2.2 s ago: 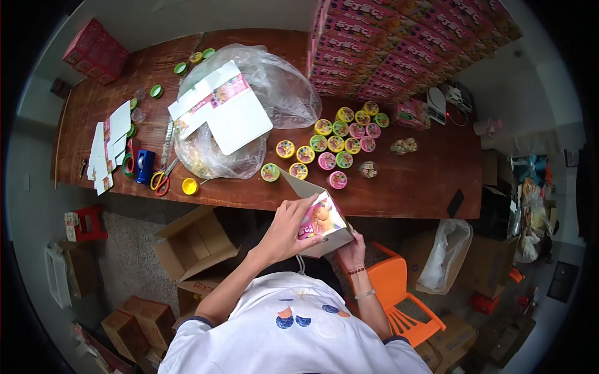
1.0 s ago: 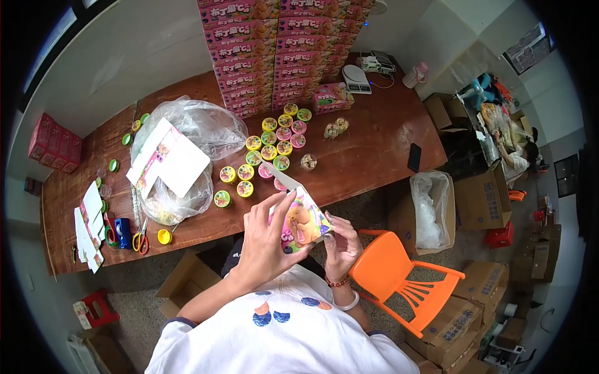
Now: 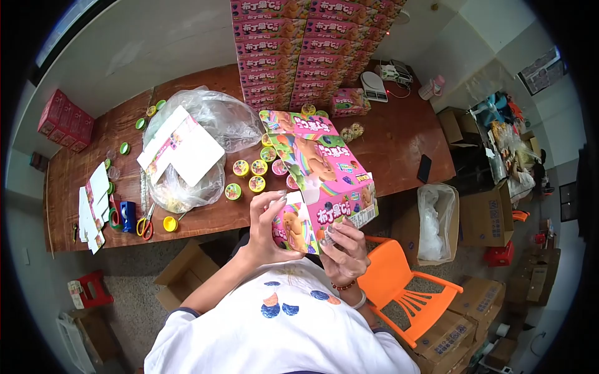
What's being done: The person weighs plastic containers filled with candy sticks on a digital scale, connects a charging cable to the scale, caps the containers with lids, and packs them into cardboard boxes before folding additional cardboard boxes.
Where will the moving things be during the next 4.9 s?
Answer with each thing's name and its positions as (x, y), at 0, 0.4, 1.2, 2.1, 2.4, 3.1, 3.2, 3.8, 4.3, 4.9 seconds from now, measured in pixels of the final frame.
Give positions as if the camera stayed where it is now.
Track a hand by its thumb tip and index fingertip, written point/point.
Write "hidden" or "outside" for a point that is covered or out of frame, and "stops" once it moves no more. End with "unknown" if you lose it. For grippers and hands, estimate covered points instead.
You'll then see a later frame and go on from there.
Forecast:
pink and white printed carton: (323, 187) (296, 198) (168, 160) (151, 137) (154, 144) (168, 134) (168, 136) (164, 143) (168, 156) (121, 137)
left hand: (306, 242)/(284, 201) (278, 231)/(264, 182) (119, 163)/(103, 148) (101, 132)/(91, 116) (95, 137)/(86, 123) (70, 160)/(96, 131) (95, 162)/(108, 138) (95, 157)/(95, 151) (127, 162)/(137, 161) (109, 146)/(115, 150)
right hand: (315, 247)/(318, 245) (283, 230)/(287, 195) (133, 166)/(122, 131) (116, 124)/(105, 116) (115, 133)/(125, 126) (109, 116)/(114, 102) (107, 112)/(114, 98) (113, 144)/(111, 131) (121, 127)/(116, 110) (171, 138)/(177, 131)

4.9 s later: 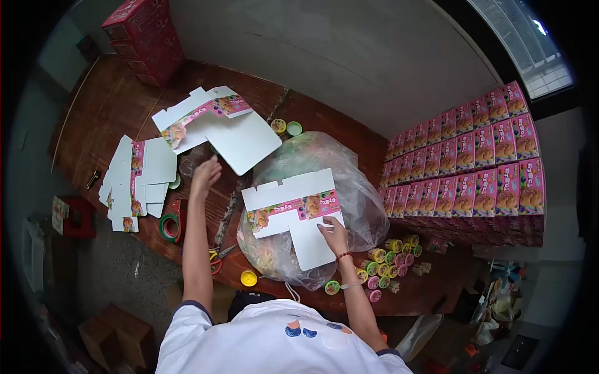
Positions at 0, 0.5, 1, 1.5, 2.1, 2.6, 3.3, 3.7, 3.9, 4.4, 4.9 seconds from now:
pink and white printed carton: (217, 122) (239, 98) stops
pink and white printed carton: (301, 211) (296, 214) (308, 251) (330, 265) (334, 253) (330, 231) (326, 233) (338, 223) (344, 214) (340, 197) (344, 201)
pink and white printed carton: hidden hidden (301, 244) (301, 244) (301, 244) (301, 244) (304, 259) (338, 257) (347, 241) (350, 234) (330, 239)
left hand: (216, 159)/(218, 161) (255, 209)/(246, 196) (286, 237)/(292, 225) (294, 252)/(294, 241) (313, 252)/(300, 230) (303, 234)/(304, 227) (271, 201)/(285, 204) (271, 180)/(294, 184) (281, 174)/(307, 185) (300, 179)/(308, 184) (301, 196)/(306, 188)
right hand: (318, 224)/(325, 216) (291, 197)/(303, 197) (346, 239)/(340, 245) (344, 268)/(345, 283) (348, 252)/(368, 247) (359, 236)/(363, 232) (371, 238)/(357, 242) (388, 224)/(378, 222) (394, 211)/(387, 203) (388, 208)/(379, 203) (333, 209)/(330, 197)

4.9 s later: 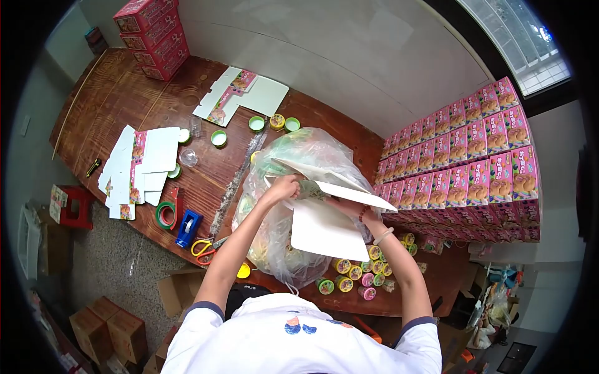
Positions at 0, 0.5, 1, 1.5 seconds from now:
pink and white printed carton: (337, 186) (326, 170) (330, 173) (330, 176)
right hand: (328, 199)/(325, 188) (318, 194)/(313, 180) (316, 198)/(310, 181) (313, 200)/(312, 185)

